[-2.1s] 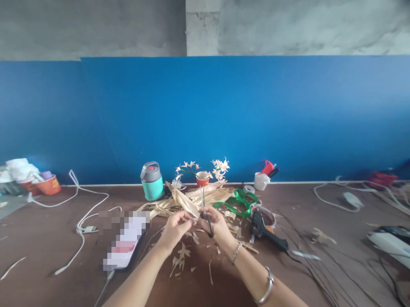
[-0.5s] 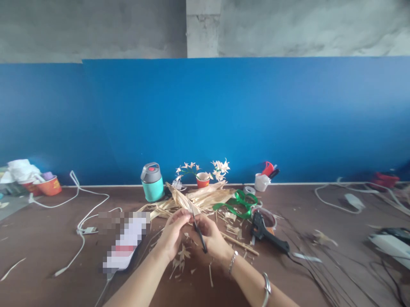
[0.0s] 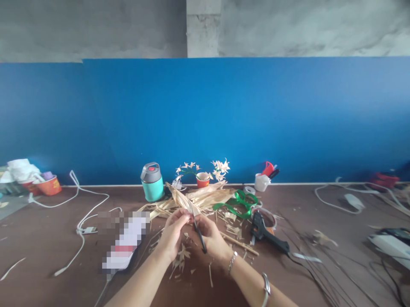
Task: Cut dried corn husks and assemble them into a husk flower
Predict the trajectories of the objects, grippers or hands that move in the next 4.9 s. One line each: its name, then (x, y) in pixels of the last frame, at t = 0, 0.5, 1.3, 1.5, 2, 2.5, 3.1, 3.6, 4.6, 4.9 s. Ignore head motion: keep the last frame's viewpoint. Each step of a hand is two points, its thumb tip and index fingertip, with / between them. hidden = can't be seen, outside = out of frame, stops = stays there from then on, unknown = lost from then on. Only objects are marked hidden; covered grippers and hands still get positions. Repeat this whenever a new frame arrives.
black-handled scissors: (197, 226) (196, 226) (197, 227) (197, 227) (199, 224) (217, 217) (218, 217) (217, 213) hidden hidden
long dried corn husk: hidden hidden hidden hidden hidden hidden hidden hidden (181, 203) (193, 216)
left hand: (191, 215)/(188, 218) (191, 214)/(187, 219) (190, 214)/(187, 218) (189, 214)/(186, 219) (186, 213)/(185, 216) (189, 231)/(192, 234) (193, 228)/(195, 236) (175, 221)/(184, 219) (178, 206)/(179, 204) (190, 212)/(190, 215)
right hand: (187, 236)/(190, 226) (187, 236)/(191, 228) (188, 237)/(192, 229) (188, 237)/(193, 229) (193, 228)/(196, 223) (219, 217)/(218, 213) (218, 220)/(218, 215) (220, 220)/(215, 213) (199, 211)/(197, 209) (197, 214)/(200, 223)

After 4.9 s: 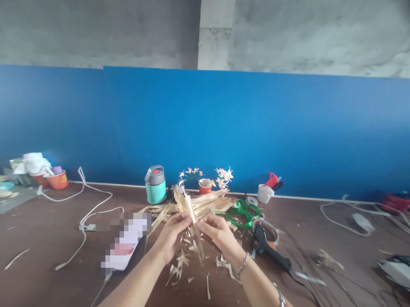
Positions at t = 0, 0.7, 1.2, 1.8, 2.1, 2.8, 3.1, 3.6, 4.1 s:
long dried corn husk: (193, 222) (196, 224) (195, 227) (197, 231) (198, 231) (156, 199) (160, 199) (154, 206) (154, 206)
narrow corn husk strip: hidden hidden hidden hidden hidden (212, 213) (195, 220) (194, 223) (196, 223)
left hand: (192, 218)/(191, 220) (200, 228)/(195, 231) (199, 224)/(197, 227) (201, 227)/(203, 226) (200, 227)/(202, 229) (173, 207)/(162, 197) (199, 222)/(202, 224) (198, 225)/(191, 235) (194, 220)/(196, 223)
right hand: (199, 220)/(200, 230) (200, 227)/(202, 233) (202, 232)/(200, 236) (203, 227)/(201, 231) (203, 229)/(202, 232) (211, 214)/(213, 218) (199, 228)/(200, 231) (192, 234)/(197, 235) (196, 228)/(198, 239)

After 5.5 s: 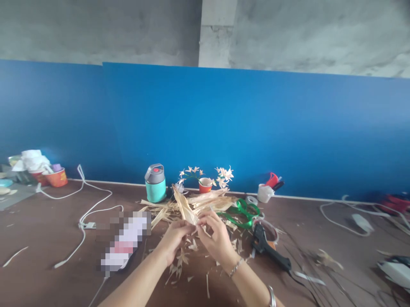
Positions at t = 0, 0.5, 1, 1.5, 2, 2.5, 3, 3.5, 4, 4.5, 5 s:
left hand: (197, 229)/(191, 233) (197, 231)/(197, 230) (195, 226)/(199, 224) (196, 228)/(202, 228) (196, 227)/(199, 228) (195, 227)/(198, 228) (191, 234)/(195, 233) (192, 233)/(192, 233) (195, 225)/(193, 228) (196, 225)/(195, 229) (192, 232)/(194, 233)
right hand: (201, 227)/(197, 229) (201, 227)/(199, 230) (197, 224)/(200, 230) (198, 228)/(204, 224) (202, 228)/(197, 233) (197, 225)/(200, 233) (199, 229)/(201, 236) (202, 226)/(201, 230) (204, 223)/(201, 227) (199, 231)/(193, 221) (200, 233)/(194, 230)

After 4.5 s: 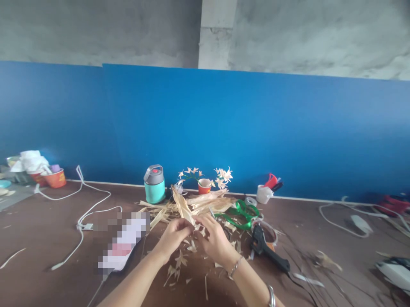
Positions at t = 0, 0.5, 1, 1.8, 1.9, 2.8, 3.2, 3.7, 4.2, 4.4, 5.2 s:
left hand: (195, 226)/(194, 230) (191, 233)/(192, 234) (188, 230)/(187, 236) (195, 227)/(193, 232) (194, 227)/(193, 232) (196, 232)/(195, 235) stops
right hand: (198, 232)/(191, 222) (199, 234)/(192, 231) (199, 225)/(196, 230) (201, 223)/(199, 226) (200, 221)/(199, 225) (197, 224)/(197, 232) (200, 223)/(199, 226) (196, 229)/(196, 234) (198, 226)/(197, 230) (199, 224)/(197, 228) (197, 223)/(198, 231)

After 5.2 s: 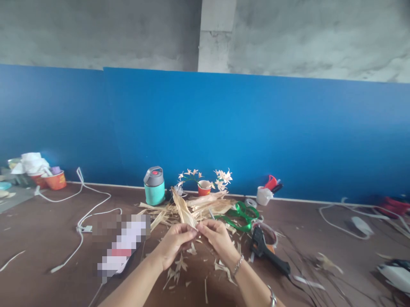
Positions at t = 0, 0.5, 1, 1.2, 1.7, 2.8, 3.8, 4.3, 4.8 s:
left hand: (198, 232)/(195, 238) (199, 233)/(192, 240) (198, 233)/(195, 239) (197, 228)/(196, 236) (197, 231)/(193, 237) (194, 227)/(195, 217) (199, 230)/(199, 234) (202, 235)/(202, 237) (202, 237)/(201, 237)
right hand: (197, 225)/(198, 234) (201, 225)/(200, 225) (201, 223)/(203, 229) (198, 228)/(201, 231) (199, 225)/(201, 231) (197, 228)/(193, 231) (201, 224)/(197, 225) (199, 225)/(203, 233) (198, 227)/(203, 237)

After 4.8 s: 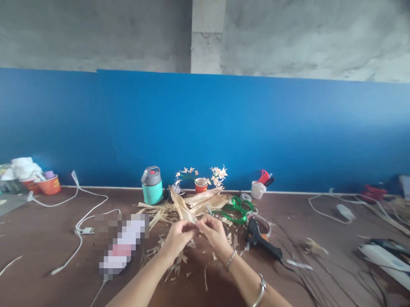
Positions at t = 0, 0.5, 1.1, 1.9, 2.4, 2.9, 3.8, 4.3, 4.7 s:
black hot glue gun: (258, 239) (258, 239) (258, 239) (258, 230) (258, 225) (218, 229) (215, 234) stops
left hand: (200, 230)/(199, 231) (199, 230)/(199, 234) (194, 231)/(197, 234) (197, 227)/(196, 232) stops
right hand: (196, 222)/(202, 230) (198, 221)/(203, 229) (201, 220)/(201, 229) (241, 222)/(238, 217) (265, 235)/(263, 226) (210, 231)/(211, 227) (205, 238)/(208, 238) (205, 239)/(210, 242) (204, 238)/(208, 237)

